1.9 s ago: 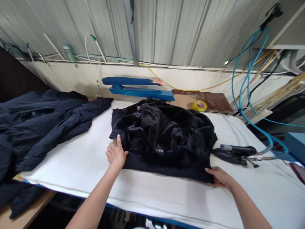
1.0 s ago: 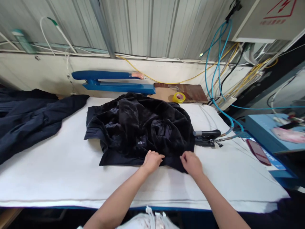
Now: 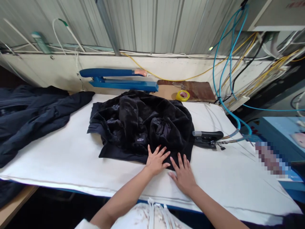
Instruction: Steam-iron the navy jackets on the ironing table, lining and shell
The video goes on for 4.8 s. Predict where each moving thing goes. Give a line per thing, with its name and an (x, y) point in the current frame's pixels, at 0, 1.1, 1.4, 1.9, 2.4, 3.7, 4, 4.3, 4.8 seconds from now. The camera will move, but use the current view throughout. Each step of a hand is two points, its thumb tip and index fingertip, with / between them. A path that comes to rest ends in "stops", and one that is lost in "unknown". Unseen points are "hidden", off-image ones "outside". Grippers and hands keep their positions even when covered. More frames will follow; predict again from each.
navy jacket with black fleece lining: (142, 129) (147, 131) (144, 130) (141, 128) (141, 129) (132, 124) (133, 126) (127, 125) (131, 123)
black steam iron with blue hoses: (206, 139) (221, 163) (182, 167) (171, 162) (162, 160) (136, 153) (131, 153) stops
left hand: (170, 165)/(171, 152) (171, 164)/(169, 148) (155, 155)/(158, 150) (132, 157)/(130, 151) (129, 156)/(125, 143) (101, 132)/(103, 127) (110, 132)/(111, 130) (92, 125)/(109, 128) (104, 127)/(107, 125)
right hand: (170, 172)/(171, 158) (211, 155)/(217, 156) (174, 163)/(182, 160) (162, 159)/(170, 153) (153, 157)/(161, 152) (123, 148)/(134, 145) (118, 148)/(129, 145) stops

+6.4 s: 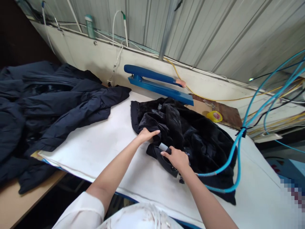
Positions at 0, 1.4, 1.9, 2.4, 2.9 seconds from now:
black steam iron with blue hoses: (169, 160) (176, 170) (176, 162) (191, 180) (208, 185)
right hand: (163, 152)/(169, 151) (170, 162)/(176, 161) (172, 154)/(178, 155) (185, 172)/(192, 172) (202, 178)/(206, 176)

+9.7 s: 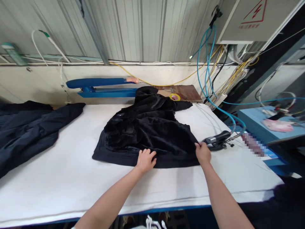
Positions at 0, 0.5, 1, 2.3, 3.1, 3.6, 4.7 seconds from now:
navy jacket with black fleece lining: (147, 132) (148, 134) (147, 132) (156, 135) (155, 134) (156, 133) (135, 130)
black steam iron with blue hoses: (216, 141) (216, 141) (216, 141) (202, 168) (197, 161) (186, 162) (123, 158)
left hand: (155, 158)/(156, 154) (183, 165)/(184, 157) (190, 168)/(186, 152) (158, 166)/(156, 155) (137, 160)/(136, 151) (134, 160)/(131, 151) (101, 134)/(101, 131)
right hand: (195, 144)/(197, 147) (202, 154)/(200, 153) (195, 157)/(198, 151) (197, 166)/(198, 159) (192, 157)/(193, 151) (180, 158)/(182, 152) (117, 155)/(125, 149)

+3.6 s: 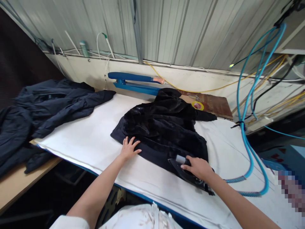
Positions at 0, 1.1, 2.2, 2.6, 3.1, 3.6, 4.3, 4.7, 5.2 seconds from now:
navy jacket with black fleece lining: (164, 132) (147, 123) (143, 119) (145, 119) (144, 120) stops
black steam iron with blue hoses: (187, 171) (128, 142) (120, 132) (118, 130) (118, 124) (121, 132) (121, 130) (111, 127) (111, 120)
left hand: (139, 149)/(139, 141) (120, 119)/(121, 117) (123, 121)/(127, 121) (128, 113)/(128, 111) (116, 117)/(116, 117) (116, 131)/(112, 132) (118, 120)/(120, 118) (120, 116)/(125, 112) (115, 105)/(118, 102)
right hand: (182, 165)/(186, 161) (127, 139)/(135, 137) (121, 127)/(129, 129) (120, 125)/(128, 128) (121, 118)/(129, 122) (125, 125)/(134, 128) (124, 126)/(132, 127) (115, 123)/(122, 126) (115, 115)/(123, 118)

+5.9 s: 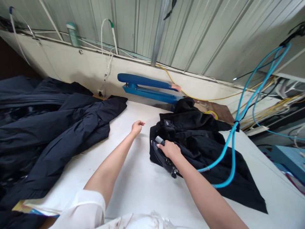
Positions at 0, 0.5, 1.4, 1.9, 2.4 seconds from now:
navy jacket with black fleece lining: (201, 148) (201, 148) (212, 153) (234, 163) (225, 159)
black steam iron with blue hoses: (164, 156) (166, 158) (243, 195) (267, 189) (288, 184)
left hand: (141, 128)/(144, 124) (143, 132)/(147, 129) (171, 163)/(177, 147) (198, 163)/(197, 162) (175, 133)/(173, 129)
right hand: (158, 145)/(164, 146) (158, 148)/(163, 148) (225, 180)/(222, 175) unknown

